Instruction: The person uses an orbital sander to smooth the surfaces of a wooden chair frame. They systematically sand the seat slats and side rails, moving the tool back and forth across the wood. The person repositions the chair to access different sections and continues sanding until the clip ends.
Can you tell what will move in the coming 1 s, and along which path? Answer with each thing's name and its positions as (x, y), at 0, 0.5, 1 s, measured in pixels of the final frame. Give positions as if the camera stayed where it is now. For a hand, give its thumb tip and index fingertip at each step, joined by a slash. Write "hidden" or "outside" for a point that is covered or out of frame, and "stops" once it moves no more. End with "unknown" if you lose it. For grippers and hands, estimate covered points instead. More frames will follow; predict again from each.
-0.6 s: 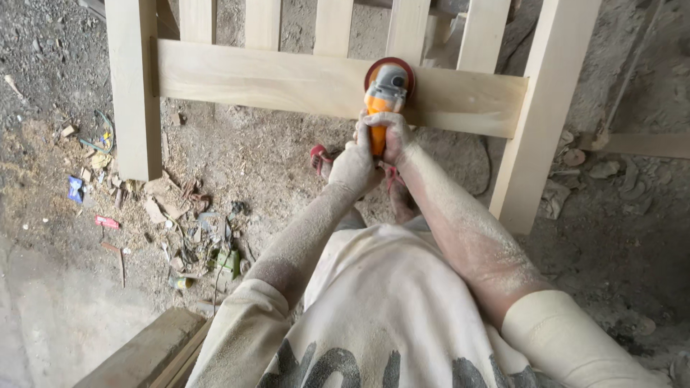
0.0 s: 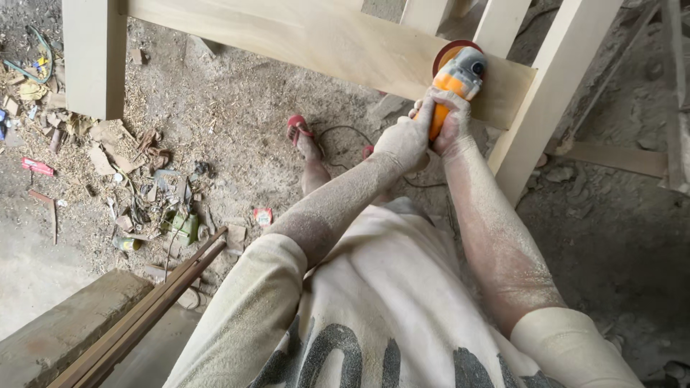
orange and grey power sander: (453, 84) (424, 54) (387, 53)
left hand: (418, 154)/(423, 93) (401, 135)/(393, 68) (377, 133)/(357, 75)
right hand: (436, 95)/(430, 93) (407, 71)/(401, 69) (368, 70)/(365, 69)

